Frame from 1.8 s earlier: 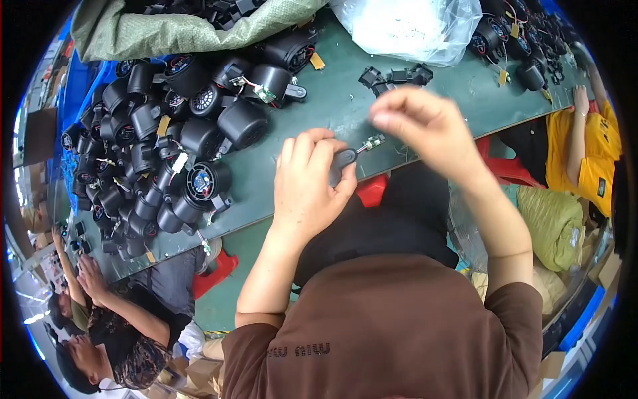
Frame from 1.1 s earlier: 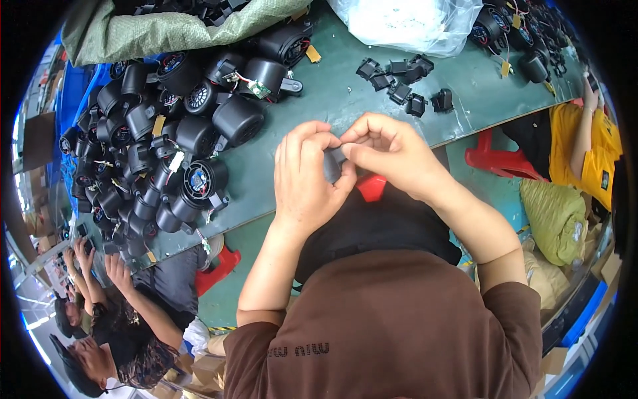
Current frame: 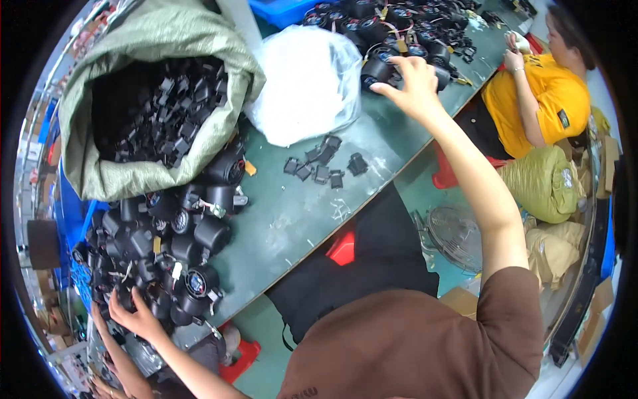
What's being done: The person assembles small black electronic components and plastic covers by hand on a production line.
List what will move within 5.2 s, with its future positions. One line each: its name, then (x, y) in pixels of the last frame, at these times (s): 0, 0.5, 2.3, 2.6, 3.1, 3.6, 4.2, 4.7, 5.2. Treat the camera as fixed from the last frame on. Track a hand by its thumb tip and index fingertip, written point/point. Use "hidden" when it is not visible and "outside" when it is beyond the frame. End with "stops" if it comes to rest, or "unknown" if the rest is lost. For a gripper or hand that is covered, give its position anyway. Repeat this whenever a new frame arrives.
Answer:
black cylindrical fan housing with wires: (378, 72) (387, 76) (270, 258) (274, 255) (283, 252) (281, 257) (282, 256) (290, 255) (273, 253)
small black plastic cover: (336, 179) (336, 179) (336, 179) (336, 179) (336, 179) (336, 179) (335, 176) (300, 229) (295, 236)
left hand: (130, 290)/(112, 289) (89, 280)/(76, 285) (279, 250)/(274, 242) (283, 250)/(278, 241) (294, 245)/(286, 237) (291, 247)/(287, 241) (292, 246)/(289, 240) (303, 246)/(302, 240) (277, 242)/(274, 232)
right hand: (376, 88)/(392, 60) (380, 92)/(394, 67) (287, 245)/(284, 240) (293, 247)/(290, 241) (298, 241)/(296, 240) (339, 185)/(347, 172) (337, 188)/(341, 172) (312, 232)/(298, 219) (305, 246)/(291, 226)

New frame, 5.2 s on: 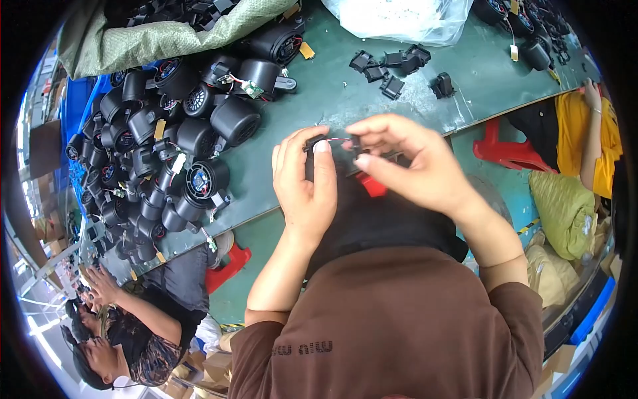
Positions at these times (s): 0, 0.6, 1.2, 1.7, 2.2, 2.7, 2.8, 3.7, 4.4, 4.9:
black cylindrical fan housing with wires: (319, 160) (329, 159) (330, 167) (341, 164) (331, 163) (324, 168) (325, 169) (225, 187) (96, 189) hidden
black cylindrical fan housing with wires: (488, 10) (488, 10) (488, 10) (488, 10) (488, 10) (488, 10) (488, 10) (488, 10) (494, 10) (365, 140)
small black plastic cover: (353, 146) (333, 147) (333, 156) (348, 153) (336, 153) (329, 159) (330, 160) hidden hidden hidden
left hand: (323, 146)/(322, 133) (335, 160)/(330, 132) (345, 160)/(327, 143) (354, 161)/(344, 143) (341, 162)/(331, 143) (341, 163)/(321, 140) (341, 164)/(322, 143) (245, 182)/(207, 164) (100, 188)/(81, 187) (366, 186)/(355, 114)
right hand: (363, 163)/(352, 131) (341, 167)/(339, 137) (355, 166)/(341, 147) (405, 17)/(406, 16) (361, 143)/(352, 138) (339, 157)/(334, 151) (342, 156)/(337, 153) (367, 126)/(346, 111) (494, 1)/(511, 7) (374, 179)/(338, 179)

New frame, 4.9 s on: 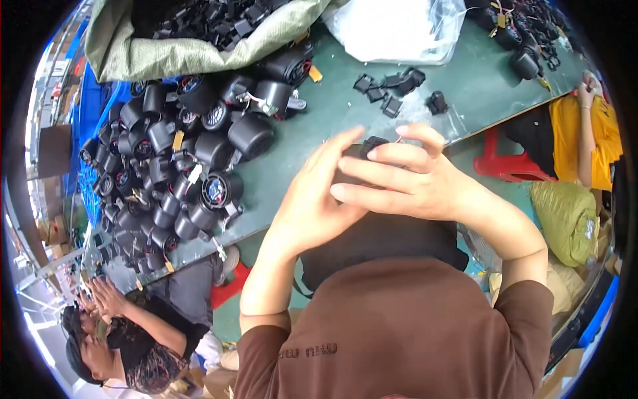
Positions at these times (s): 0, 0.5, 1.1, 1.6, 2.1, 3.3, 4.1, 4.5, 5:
black cylindrical fan housing with wires: (367, 156) (335, 174) (329, 171) (332, 180) (334, 175) (333, 172) (338, 168) (328, 181) (341, 173)
small black plastic cover: (438, 101) (438, 101) (438, 101) (438, 101) (431, 92) (344, 162) (338, 160) (332, 171) (347, 166)
left hand: (368, 197)/(358, 133) (342, 181)/(332, 153) (334, 171)/(329, 158) (344, 173)/(336, 164) (342, 165)/(341, 159) (337, 164)/(334, 150) (342, 170)/(334, 150) (341, 174)/(332, 159) (352, 174)/(347, 155)
right hand: (375, 190)/(344, 189) (365, 161)/(360, 152) (350, 162)/(346, 159) (408, 130)/(410, 124) (428, 101)/(429, 82) (355, 177)/(343, 150) (344, 178)/(345, 155) (352, 172)/(344, 160) (405, 36)/(404, 32)

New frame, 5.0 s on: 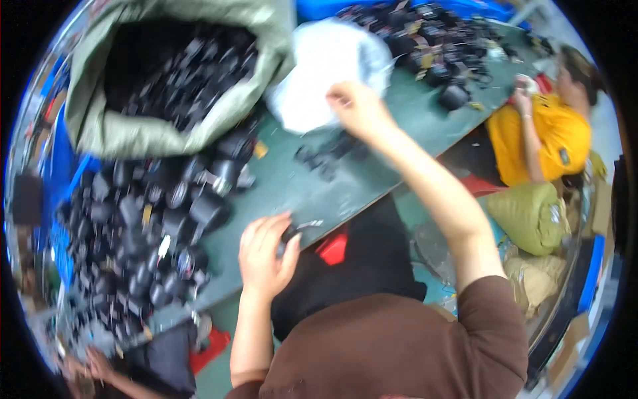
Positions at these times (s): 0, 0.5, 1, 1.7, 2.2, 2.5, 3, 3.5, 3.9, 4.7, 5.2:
black cylindrical fan housing with wires: (286, 239) (271, 244) (267, 253) (266, 252) (266, 257) (272, 257) hidden hidden hidden hidden hidden
small black plastic cover: (290, 232) (280, 236) (276, 244) hidden hidden hidden hidden hidden hidden hidden hidden
left hand: (296, 238)/(288, 222) (281, 243)/(274, 228) (276, 253)/(269, 240) (276, 250)/(261, 241) (276, 252)/(264, 250) (280, 259)/(270, 244) (117, 262)/(97, 263) (78, 246)/(65, 236) (93, 248)/(68, 239) (178, 257)/(156, 234) (186, 259)/(166, 236)
right hand: (329, 101)/(328, 96) (312, 99)/(310, 99) (280, 193)/(276, 187) (270, 247)/(271, 243) (275, 242)/(268, 241) (271, 232)/(269, 236) (319, 170)/(317, 173) (367, 107)/(366, 105) (408, 56)/(424, 47) (392, 83)/(407, 66) (433, 109)/(446, 88)

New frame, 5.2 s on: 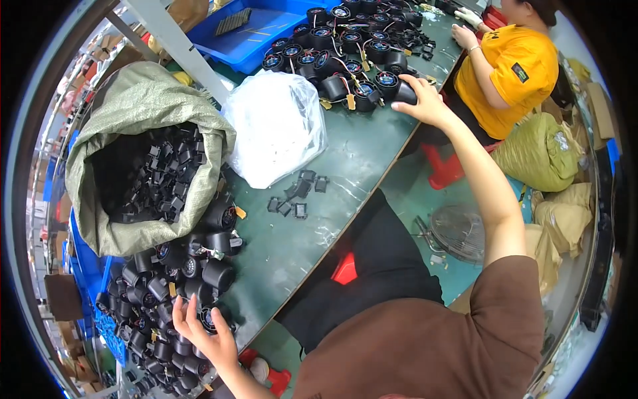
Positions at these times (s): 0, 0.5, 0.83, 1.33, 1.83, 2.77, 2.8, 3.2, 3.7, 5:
black cylindrical fan housing with wires: (405, 94) (350, 186) (290, 293) (273, 287) (256, 288) (266, 290) (266, 290) (269, 287) (262, 290) (263, 286)
small black plastic cover: (321, 184) (321, 184) (321, 184) (321, 184) (321, 184) (321, 184) (321, 184) (321, 184) (322, 186) (293, 269)
left hand: (212, 312)/(191, 298) (311, 283)/(294, 260) (323, 296)/(292, 260) (298, 286)/(276, 267) (277, 277)/(268, 270) (286, 279)/(275, 271) (284, 278)/(275, 271) (288, 274)/(281, 270) (280, 277)/(279, 273) (280, 271)/(276, 264)
right hand: (395, 104)/(400, 76) (357, 199)/(347, 161) (330, 289)/(289, 291) (296, 268)/(290, 263) (284, 269)/(280, 265) (289, 271)/(286, 267) (288, 271)/(286, 268) (291, 271)/(288, 266) (338, 183)/(321, 180) (307, 275)/(286, 259)

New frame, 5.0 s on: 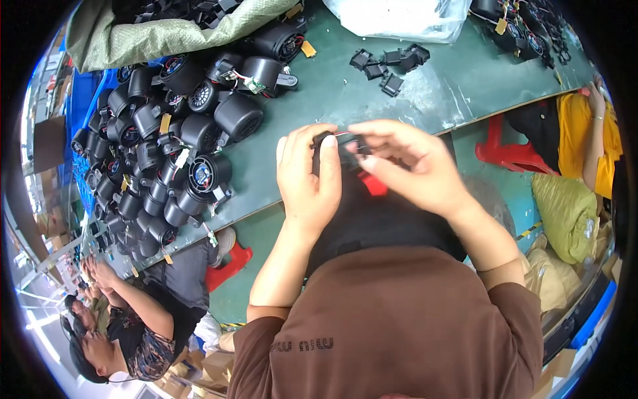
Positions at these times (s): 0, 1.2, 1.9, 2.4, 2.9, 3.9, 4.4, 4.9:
black cylindrical fan housing with wires: (323, 153) (331, 154) (322, 168) (310, 167) (333, 162) (330, 167) (328, 165) (317, 167)
small black plastic cover: (357, 148) (330, 146) (327, 160) (315, 155) (338, 152) (334, 159) (334, 154) hidden
left hand: (331, 142)/(330, 130) (335, 156)/(330, 132) (332, 168)/(329, 147) (322, 161)/(313, 147) (343, 159)/(334, 143) (344, 165)/(331, 147) (341, 160)/(327, 153) (307, 183)/(307, 150)
right hand: (370, 164)/(353, 130) (341, 164)/(337, 134) (350, 153)/(351, 155) (355, 14)/(358, 10) outside (340, 154)/(337, 143) (346, 142)/(338, 141) (340, 151)/(331, 151)

